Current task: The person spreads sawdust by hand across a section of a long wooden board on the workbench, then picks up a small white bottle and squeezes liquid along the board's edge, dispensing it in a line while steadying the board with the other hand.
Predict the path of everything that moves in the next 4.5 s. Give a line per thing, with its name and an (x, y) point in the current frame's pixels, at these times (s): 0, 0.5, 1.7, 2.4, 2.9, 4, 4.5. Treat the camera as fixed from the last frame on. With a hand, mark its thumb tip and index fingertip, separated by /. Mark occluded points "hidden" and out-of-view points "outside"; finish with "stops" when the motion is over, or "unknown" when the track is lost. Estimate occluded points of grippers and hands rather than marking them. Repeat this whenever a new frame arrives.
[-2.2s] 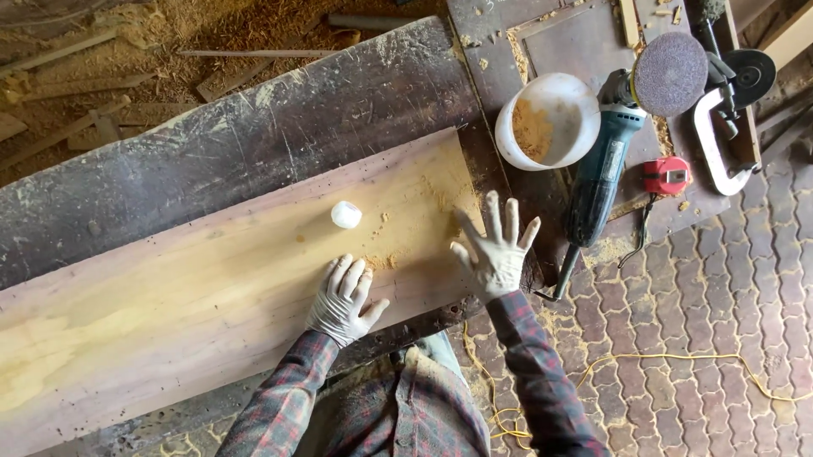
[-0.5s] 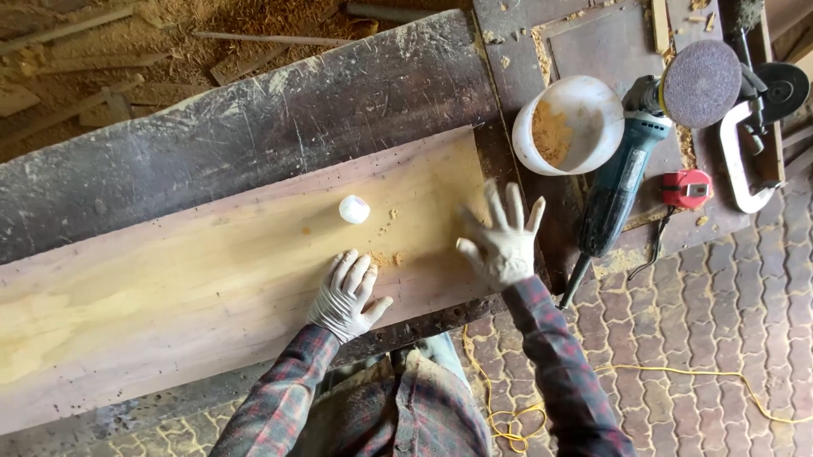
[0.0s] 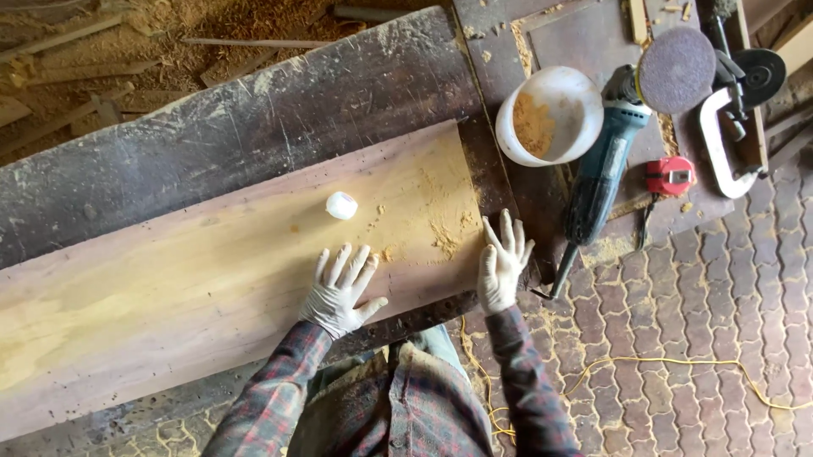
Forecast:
loose orange-brown sawdust: (446, 239) (465, 229) (465, 218) (454, 226) (460, 218) (456, 232) (449, 247)
left hand: (384, 302)/(372, 258) (478, 284)/(471, 219) (472, 273)/(475, 222) (442, 297)/(450, 230) (473, 271)/(468, 207) (474, 249)/(471, 189) (429, 309)/(427, 246)
right hand: (487, 247)/(485, 219) (492, 247)/(488, 215) (485, 247)/(485, 214) (483, 247)/(483, 216) (482, 246)/(483, 216) (501, 220)/(485, 194) (585, 155)/(585, 141)

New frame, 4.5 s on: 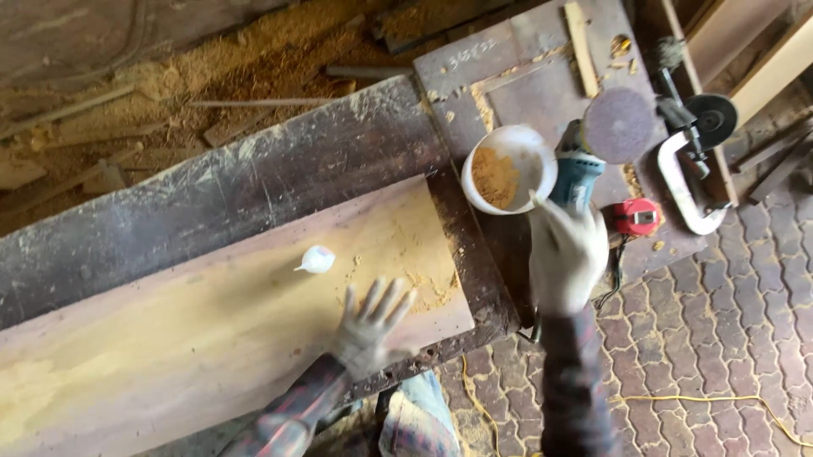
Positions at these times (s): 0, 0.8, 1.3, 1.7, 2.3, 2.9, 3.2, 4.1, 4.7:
loose orange-brown sawdust: (433, 294) (433, 294) (433, 294) (440, 290) (443, 279) (448, 267) stops
left hand: (413, 358)/(408, 295) (397, 367)/(392, 306) (398, 360)/(395, 305) (398, 363)/(392, 304) (450, 338)/(441, 273) (455, 325)/(452, 265) stops
right hand: (537, 211)/(536, 198) (503, 159)/(501, 168) (512, 197)/(519, 195) (443, 284)/(442, 276) (472, 284)/(457, 271) stops

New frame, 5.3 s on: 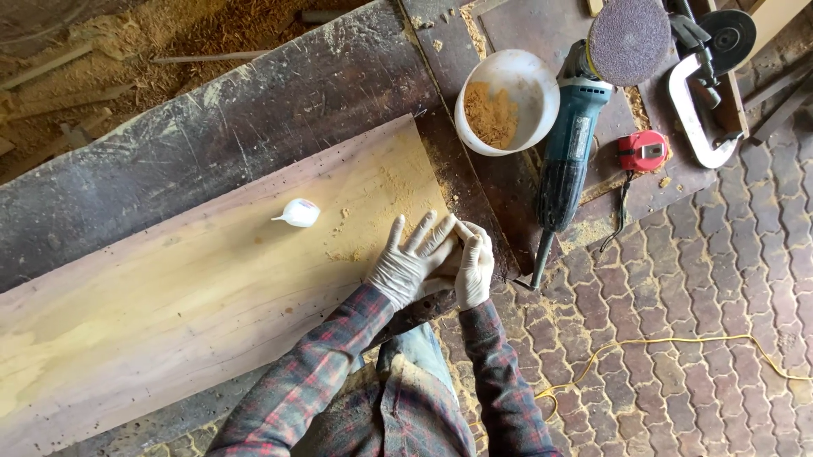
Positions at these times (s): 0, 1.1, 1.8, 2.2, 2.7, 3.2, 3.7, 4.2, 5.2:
loose orange-brown sawdust: (450, 221) (440, 230) (446, 227) (450, 228) (432, 244) (425, 242) (448, 233) (425, 245) (417, 245)
left hand: (441, 272)/(452, 230) (446, 279)/(434, 216) (448, 288)/(447, 230) (423, 263)/(455, 235) (414, 288)/(420, 234) (422, 285)/(414, 231) (444, 301)/(442, 233) (424, 295)/(414, 235) (421, 290)/(409, 231)

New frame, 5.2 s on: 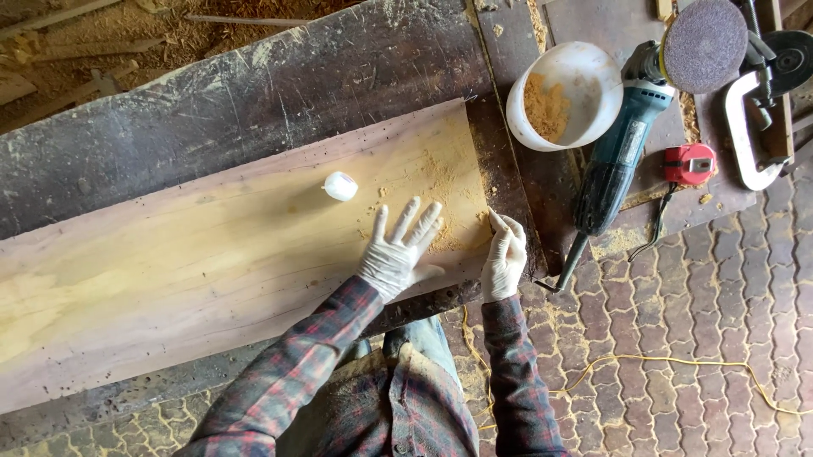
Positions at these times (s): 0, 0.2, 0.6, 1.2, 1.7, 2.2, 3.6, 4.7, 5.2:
left hand: (442, 279)/(438, 218) (450, 288)/(447, 223) (438, 288)/(425, 223) (387, 308)/(375, 249) (388, 302)/(376, 247) (391, 301)/(378, 245) (392, 304)/(379, 242) (394, 305)/(367, 232) (394, 307)/(371, 235)
right hand: (503, 229)/(491, 212) (504, 229)/(492, 211) (506, 229)/(493, 211) (474, 262)/(503, 228) (464, 251)/(491, 219) (454, 253)/(477, 220) (429, 265)/(449, 228) (406, 265)/(423, 231) (393, 276)/(407, 237)

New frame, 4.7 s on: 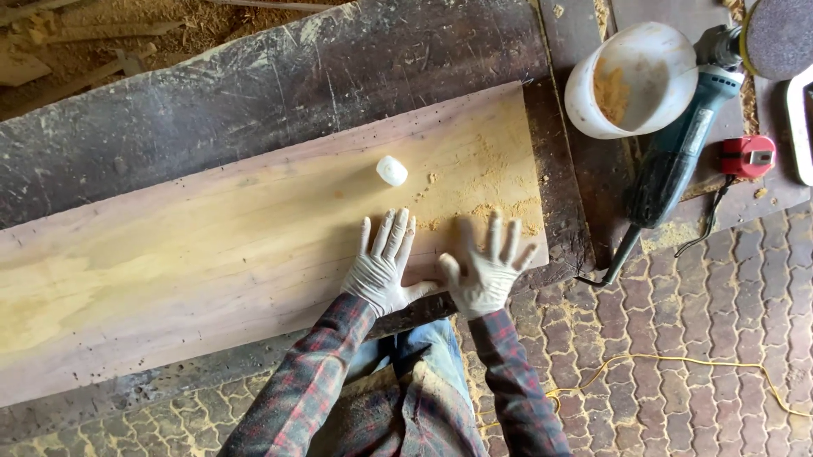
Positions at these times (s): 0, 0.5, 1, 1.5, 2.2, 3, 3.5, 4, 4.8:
left hand: (435, 293)/(409, 219) (434, 296)/(412, 222) (431, 292)/(410, 219) (397, 304)/(362, 236) stops
right hand: (445, 253)/(464, 219) (436, 263)/(452, 223) (460, 271)/(488, 233) (439, 280)/(464, 242) (421, 273)/(440, 236) (422, 280)/(443, 245) (420, 273)/(435, 237) (403, 298)/(418, 254) (426, 276)/(448, 237)

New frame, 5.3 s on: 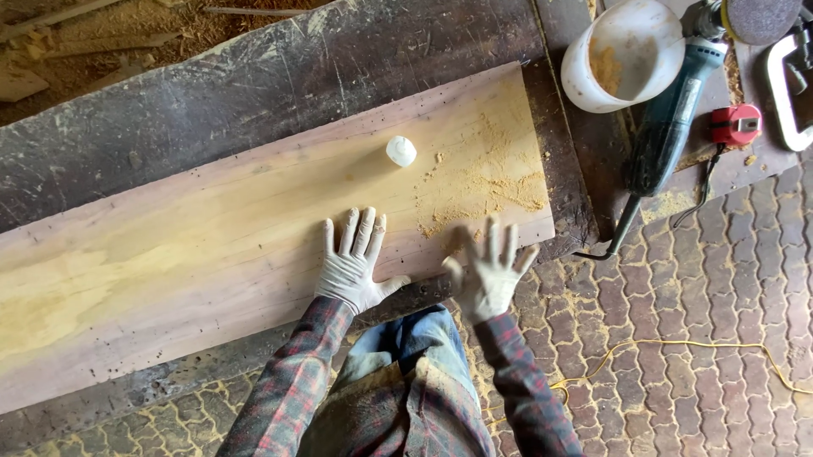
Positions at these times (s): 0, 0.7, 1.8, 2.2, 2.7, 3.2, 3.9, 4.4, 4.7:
left hand: (408, 282)/(381, 216) (409, 279)/(377, 214) (517, 261)/(501, 197) (529, 259)/(530, 192) (532, 270)/(531, 214) (528, 271)/(528, 213) (501, 246)/(522, 207) (530, 263)/(528, 212) (530, 268)/(532, 212)
right hand: (447, 256)/(471, 220) (424, 267)/(442, 226) (537, 245)/(537, 210) (542, 234)/(542, 207) stops

